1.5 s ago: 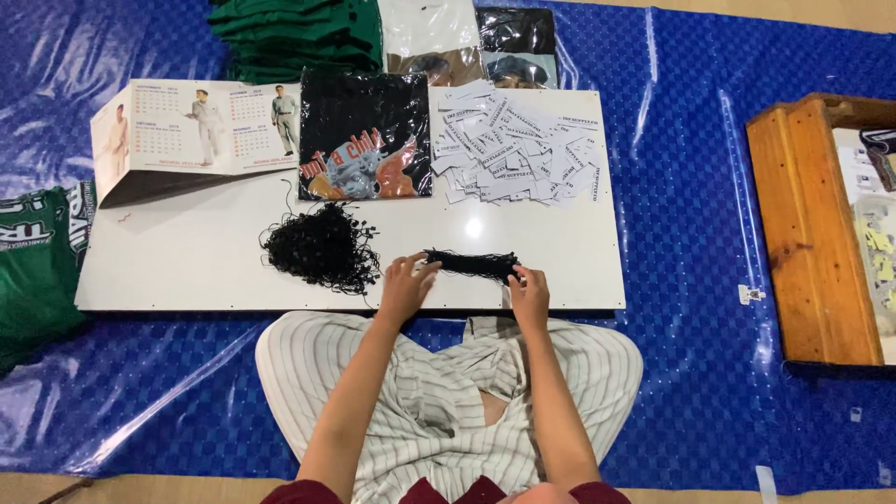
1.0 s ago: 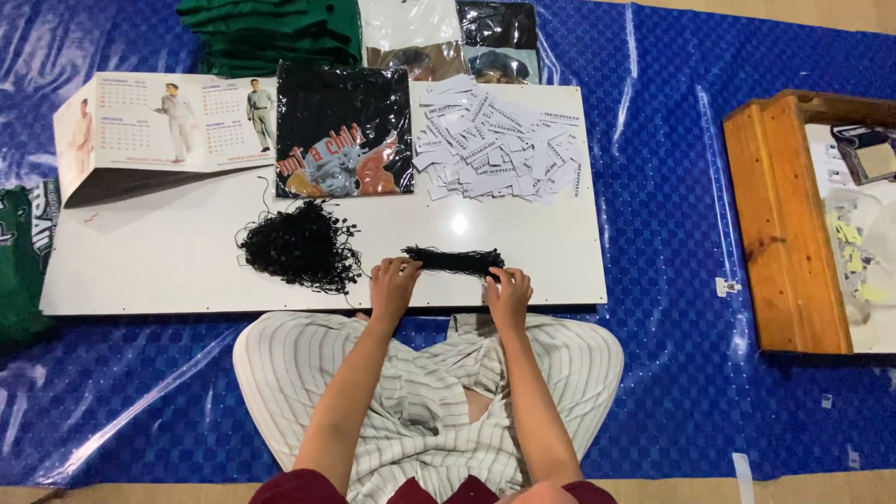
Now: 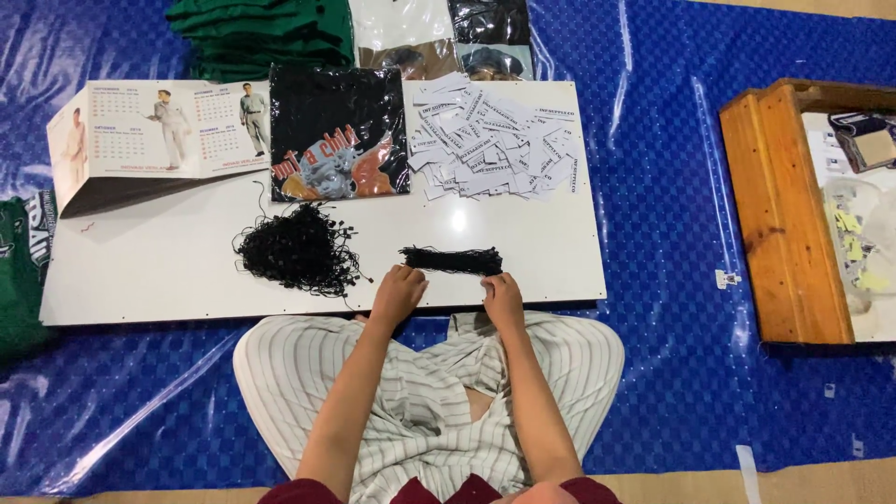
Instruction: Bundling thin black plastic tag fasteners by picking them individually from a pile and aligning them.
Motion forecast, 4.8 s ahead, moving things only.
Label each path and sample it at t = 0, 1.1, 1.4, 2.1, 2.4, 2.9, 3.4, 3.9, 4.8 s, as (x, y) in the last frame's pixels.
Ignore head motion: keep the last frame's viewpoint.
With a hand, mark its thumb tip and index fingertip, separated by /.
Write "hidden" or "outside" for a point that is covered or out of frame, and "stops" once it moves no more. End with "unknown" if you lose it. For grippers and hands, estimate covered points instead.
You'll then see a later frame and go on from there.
thin black tag fastener: hidden hidden hidden (382, 284) (386, 285) (436, 280) (448, 256) (450, 257) hidden
left hand: (430, 282)/(423, 280) (361, 292)/(365, 268) (377, 279)/(375, 281) (416, 294)/(415, 287) (420, 297)/(425, 289) (408, 283)/(409, 280) (404, 259)/(404, 255) (409, 259)/(405, 257) (349, 231)/(342, 227)
right hand: (489, 285)/(484, 283) (467, 291)/(460, 291) (467, 292)/(456, 294) (414, 296)/(414, 284) (422, 295)/(424, 285) (467, 276)/(468, 272) (495, 257)/(497, 253) (495, 259)/(499, 257) (496, 264)/(503, 262)

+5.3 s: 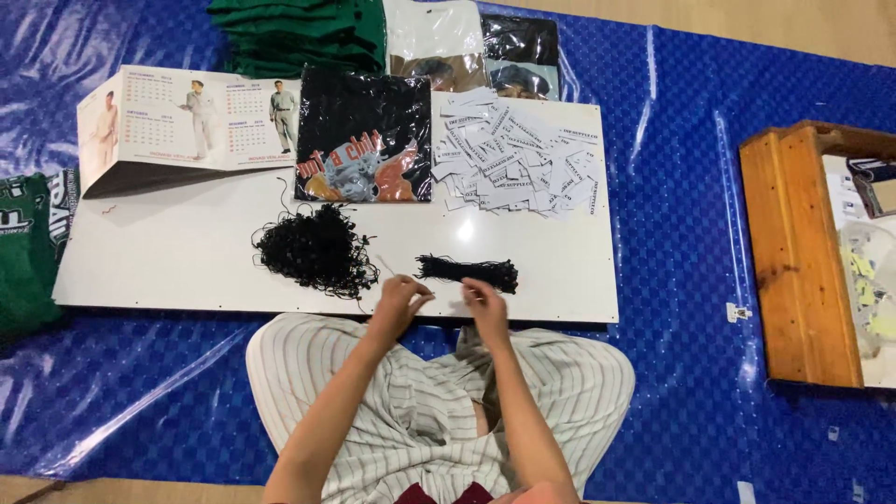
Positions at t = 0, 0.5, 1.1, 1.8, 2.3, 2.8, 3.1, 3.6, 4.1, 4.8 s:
tangled pile of black tag fasteners: (314, 249) (314, 249) (314, 249) (314, 249) (317, 248) (342, 251) stops
thin black tag fastener: (395, 274) (421, 292) (468, 280) hidden hidden hidden hidden hidden hidden hidden
thin black tag fastener: hidden hidden hidden hidden hidden hidden hidden (410, 273) (411, 276) (437, 297)
left hand: (434, 298)/(429, 294) (441, 305)/(443, 302) (417, 282)/(420, 279) (419, 261)/(410, 256) (295, 237)/(286, 237) (303, 253)/(292, 245) (355, 250)/(353, 240) (410, 274)/(404, 271) (419, 283)/(421, 286) (446, 301)/(451, 298)
right hand: (464, 288)/(465, 278) (451, 297)/(452, 294) (517, 281)/(523, 277) (524, 275)/(528, 273) (525, 282)/(525, 276) (530, 285)/(529, 277) (529, 284)/(529, 277) (530, 285)/(530, 277) (511, 285)/(507, 280) (455, 305)/(457, 302)

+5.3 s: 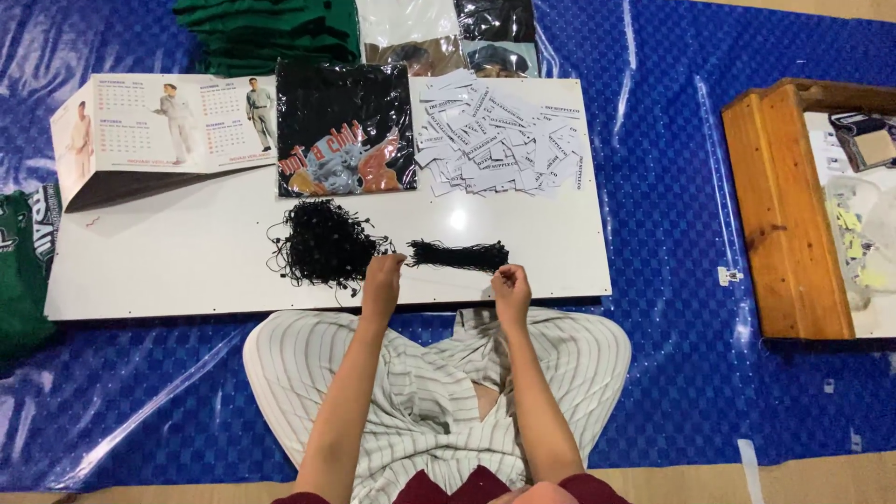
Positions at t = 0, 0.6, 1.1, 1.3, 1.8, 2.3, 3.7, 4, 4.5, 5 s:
thin black tag fastener: (451, 267) (460, 251) hidden hidden hidden hidden hidden hidden hidden hidden
thin black tag fastener: hidden hidden hidden hidden hidden hidden (430, 296) (437, 296) (465, 272) (461, 253)
left hand: (402, 259)/(404, 257) (422, 252)/(411, 250) (378, 239)/(375, 236) (379, 246)/(371, 245) (292, 250)/(285, 248) (383, 267)/(385, 261) (440, 305)/(442, 300) (446, 302)/(445, 296) (422, 276)/(420, 272) (425, 253)/(417, 252)
right hand: (497, 277)/(501, 272) (506, 255)/(509, 250) (509, 260)/(512, 253) (513, 264)/(515, 256) (512, 271)/(513, 262) (509, 277)/(512, 267) (442, 299)/(439, 291) (452, 294)/(451, 289) (511, 267)/(517, 264) (502, 253)/(509, 252)

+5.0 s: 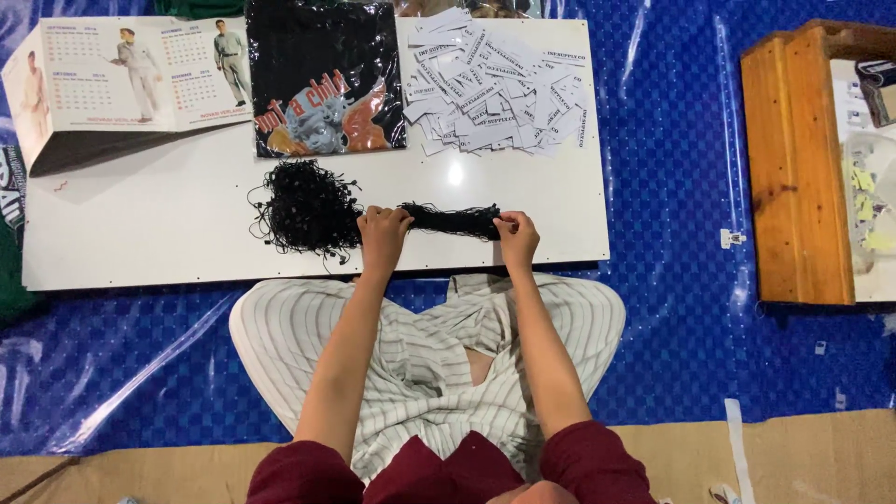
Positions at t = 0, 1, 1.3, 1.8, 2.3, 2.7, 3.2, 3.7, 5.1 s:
thin black tag fastener: hidden hidden (361, 209) (418, 253) (438, 244) (444, 234) (451, 217) hidden hidden
left hand: (414, 219)/(405, 218) (350, 215)/(347, 208) (365, 207)/(368, 205) (429, 256)/(431, 254) (416, 251)/(422, 246) (395, 231)/(398, 229) (409, 215)/(405, 213) (361, 209)/(336, 199) (398, 240)/(403, 235)
right hand: (496, 218)/(503, 217) (509, 218)/(514, 217) (513, 219)/(516, 218) (430, 258)/(433, 246) (466, 242)/(465, 243) (495, 236)/(493, 236) (498, 220)/(500, 221) (502, 219)/(507, 221) (467, 239)/(465, 238)

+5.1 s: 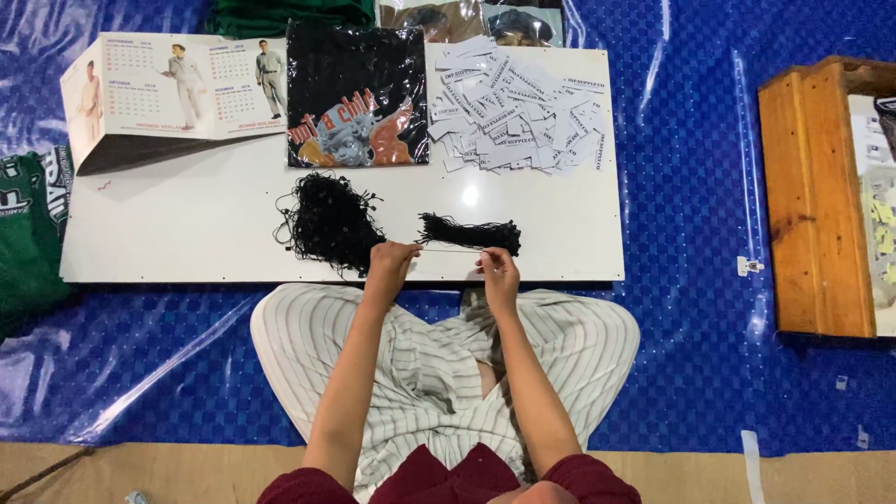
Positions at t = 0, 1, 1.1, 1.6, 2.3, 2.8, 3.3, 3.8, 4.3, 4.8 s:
tangled pile of black tag fasteners: (332, 221) (332, 221) (332, 221) (332, 221) (332, 221) (332, 221) (320, 212) (314, 208) (345, 204) (342, 209)
left hand: (418, 251)/(423, 247) (370, 231)/(367, 228) (373, 232)/(371, 228) (395, 242)/(395, 237) (385, 231)/(383, 230) (346, 201)/(341, 200) (264, 170)/(265, 173) (345, 255)/(323, 226) (334, 225)/(326, 203) (384, 252)/(383, 253)
right hand: (485, 253)/(483, 253) (420, 304)/(421, 301) (426, 295)/(428, 295) (435, 279)/(434, 282) (476, 274)/(469, 275) (453, 276)/(449, 265) stops

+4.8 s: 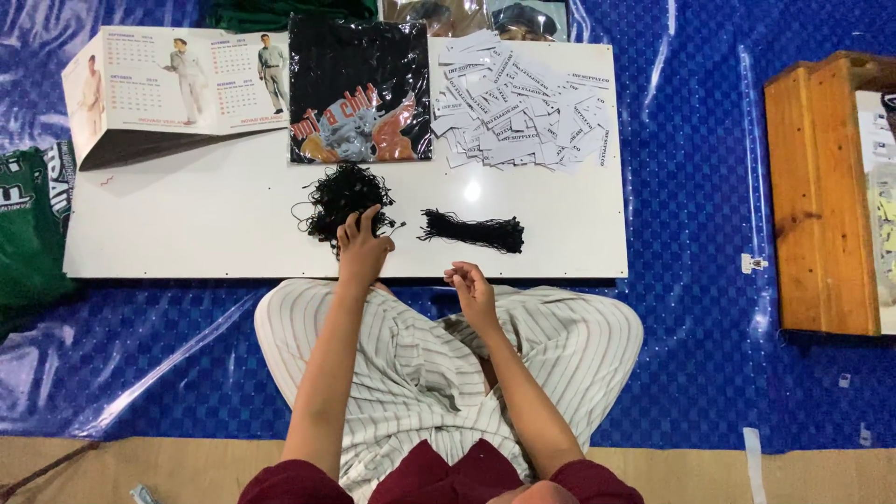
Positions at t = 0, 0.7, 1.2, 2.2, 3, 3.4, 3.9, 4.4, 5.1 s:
thin black tag fastener: hidden (407, 238) (431, 268) (474, 226) hidden hidden hidden hidden hidden
thin black tag fastener: hidden hidden hidden hidden (417, 234) (431, 257) (471, 244) (479, 225) hidden
left hand: (389, 249)/(388, 250) (418, 256)/(415, 249) (450, 272)/(453, 269) (428, 224)/(425, 223) (418, 239)/(417, 234) (452, 264)/(450, 259) (427, 248)/(432, 242) (435, 220)/(434, 216) (387, 202)/(393, 192)
right hand: (456, 275)/(451, 266) (456, 275)/(452, 265) (466, 268)/(467, 266) (523, 228)/(526, 230) (522, 241)/(522, 236) (453, 264)/(453, 258) (518, 246)/(517, 244) (526, 234)/(525, 233) (528, 235)/(536, 231)

